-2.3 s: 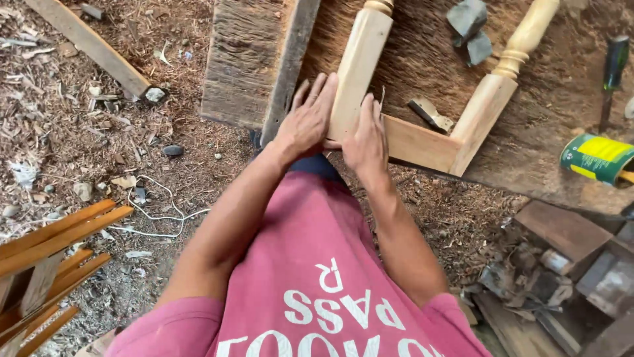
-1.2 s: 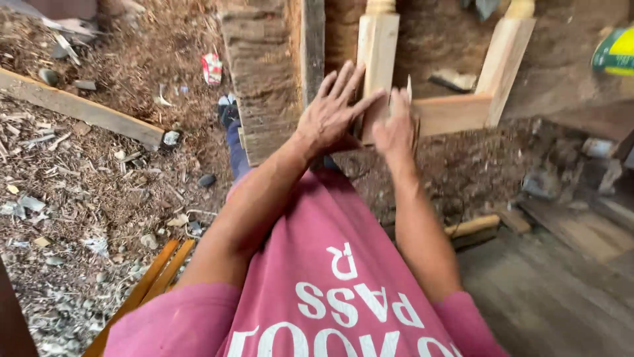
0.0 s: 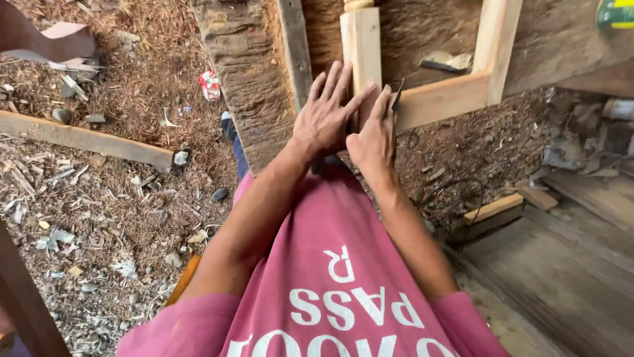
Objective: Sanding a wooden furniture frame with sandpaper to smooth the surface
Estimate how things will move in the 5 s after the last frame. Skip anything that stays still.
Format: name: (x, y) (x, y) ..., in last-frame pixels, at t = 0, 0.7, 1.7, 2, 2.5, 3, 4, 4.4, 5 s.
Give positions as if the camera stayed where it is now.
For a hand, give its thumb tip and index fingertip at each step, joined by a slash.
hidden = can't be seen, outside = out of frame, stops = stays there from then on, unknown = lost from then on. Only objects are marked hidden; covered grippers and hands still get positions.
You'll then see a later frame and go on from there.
folded piece of sandpaper: (396, 99) (400, 81) (398, 92) (401, 89) (400, 78) (404, 85) (405, 60) (393, 84) (384, 78)
left hand: (344, 117)/(372, 81) (361, 147)/(371, 79) (349, 143)/(373, 82) (338, 116)/(373, 81) (366, 148)/(372, 79) (361, 146)/(374, 79) (367, 141)/(368, 77) (368, 142)/(351, 62) (360, 145)/(347, 70)
right hand: (365, 129)/(391, 84) (397, 104)/(388, 79) (371, 127)/(388, 84) (369, 129)/(393, 84) (387, 109)/(386, 83) (398, 116)/(399, 83) (371, 96)/(396, 50) (355, 134)/(382, 70) (357, 109)/(367, 68)

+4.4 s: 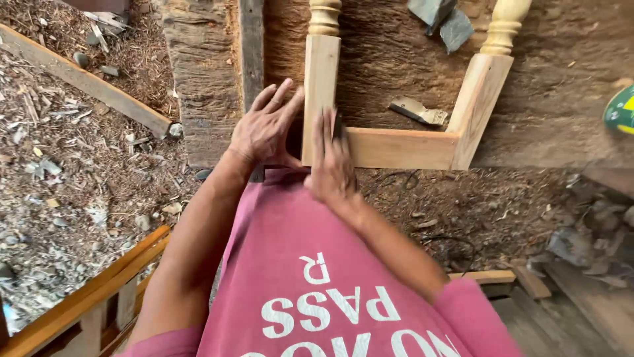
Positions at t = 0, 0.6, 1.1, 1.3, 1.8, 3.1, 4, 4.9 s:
folded piece of sandpaper: (337, 124) (328, 116) (310, 83) (309, 115) (309, 148) (313, 135) (345, 44) (331, 89)
right hand: (292, 162)/(323, 107) (303, 138)/(308, 101) (268, 148)/(298, 76) (290, 143)/(294, 101) (289, 167)/(297, 131) (277, 169)/(306, 124) (326, 99)/(333, 54) (320, 124)/(318, 80)

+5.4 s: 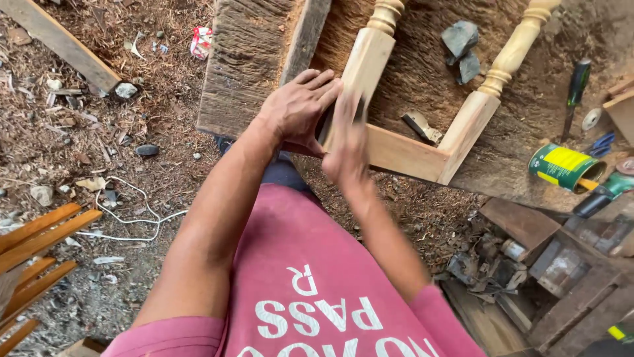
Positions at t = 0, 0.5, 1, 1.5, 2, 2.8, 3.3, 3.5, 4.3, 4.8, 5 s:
folded piece of sandpaper: (360, 109) (341, 128) (335, 147) (342, 122) (352, 93) (358, 102) (352, 128) (344, 145) (360, 113) (347, 151) (367, 114)
left hand: (326, 159)/(343, 82) (327, 159)/(320, 82) stops
right hand: (321, 137)/(352, 92) (327, 159)/(325, 110) (312, 175)/(318, 132) (328, 157)/(320, 118) (327, 136)/(328, 94) (302, 133)/(339, 99) (324, 161)/(341, 122) (317, 178)/(333, 135) (331, 140)/(352, 90) (318, 177)/(341, 132) (322, 141)/(357, 111)

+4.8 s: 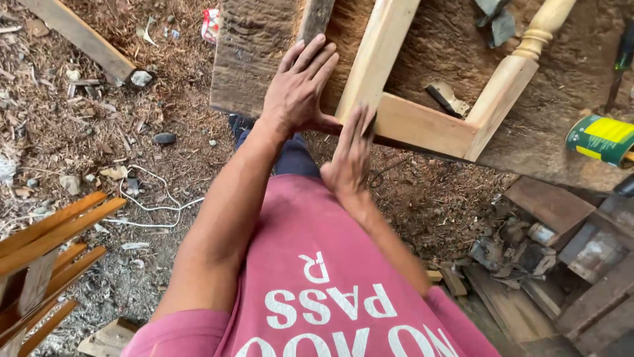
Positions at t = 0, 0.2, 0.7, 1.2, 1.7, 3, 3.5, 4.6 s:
folded piece of sandpaper: (369, 123) (390, 81) (383, 100) (409, 39) outside (401, 79) (420, 128) (485, 143)
left hand: (346, 127)/(335, 55) (343, 127)/(334, 54) (342, 126)/(333, 53) (345, 122)/(335, 51) (348, 125)/(339, 54) (379, 52)/outside (377, 61)/(423, 3) (375, 72)/(430, 5)
right hand: (338, 153)/(362, 101) (341, 115)/(379, 78) (347, 125)/(376, 86) (368, 65)/(402, 39) (375, 48)/outside (358, 104)/(403, 72) (381, 129)/(434, 103) (448, 145)/(495, 131)

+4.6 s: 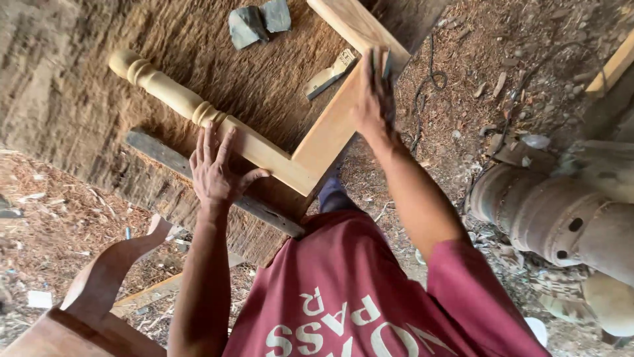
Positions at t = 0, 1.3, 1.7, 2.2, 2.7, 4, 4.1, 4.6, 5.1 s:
wooden furniture frame with turned legs: (335, 121) (335, 121) (335, 121) (335, 121) (335, 121) (347, 112) (344, 115) (344, 115) (338, 120)
folded piece of sandpaper: (379, 65) (386, 90) (343, 123) (357, 88) (371, 62) (385, 35) (350, 6) (446, 83) (491, 92)
left hand: (269, 175)/(231, 125) (268, 176)/(229, 126) (264, 178)/(228, 129) (263, 178)/(227, 128) (262, 180)/(225, 128) (354, 143)/(320, 109) (354, 143)/(318, 111) (372, 107)/(331, 105) (386, 7)/(348, 31)
right hand: (367, 101)/(367, 59) (364, 116)/(359, 86) (326, 141)/(331, 108) (345, 118)/(344, 83) (364, 105)/(352, 55) (387, 78)/(364, 32) (365, 53)/(336, 4) (449, 127)/(431, 76) (491, 112)/(478, 80)

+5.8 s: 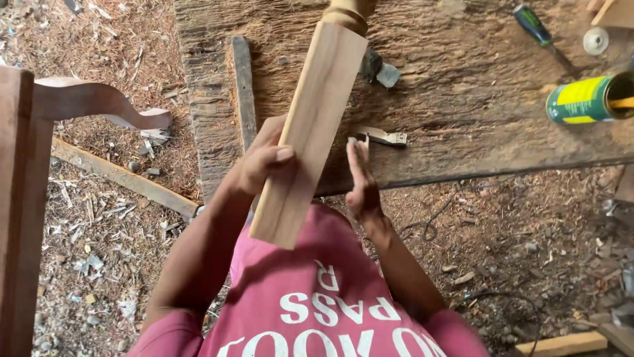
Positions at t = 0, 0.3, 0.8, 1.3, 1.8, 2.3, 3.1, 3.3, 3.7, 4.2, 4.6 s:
wooden furniture frame with turned legs: (309, 137) (318, 136) (312, 130) (318, 138) (299, 143) (282, 150) (285, 150) (293, 151) (312, 154) (330, 109) (325, 112)
folded piece of sandpaper: (361, 145) (352, 144) (340, 143) (355, 101) (338, 139) (354, 111) (343, 125) (354, 111) (341, 113) hidden hidden
left hand: (303, 154)/(308, 142) (305, 141)/(320, 123) (276, 136)/(296, 102) (289, 117)/(303, 66) (308, 98)/(280, 52) (272, 99)/(241, 87) (271, 106)/(245, 83) unknown
right hand: (355, 188)/(350, 144) (316, 179)/(316, 164) (324, 156)/(327, 126) (344, 139)/(348, 99) (331, 159)/(330, 129) (330, 156)/(339, 113) (330, 164)/(334, 120) (328, 148)/(339, 109) (334, 153)/(326, 112) (334, 135)/(343, 110) (319, 159)/(318, 127)

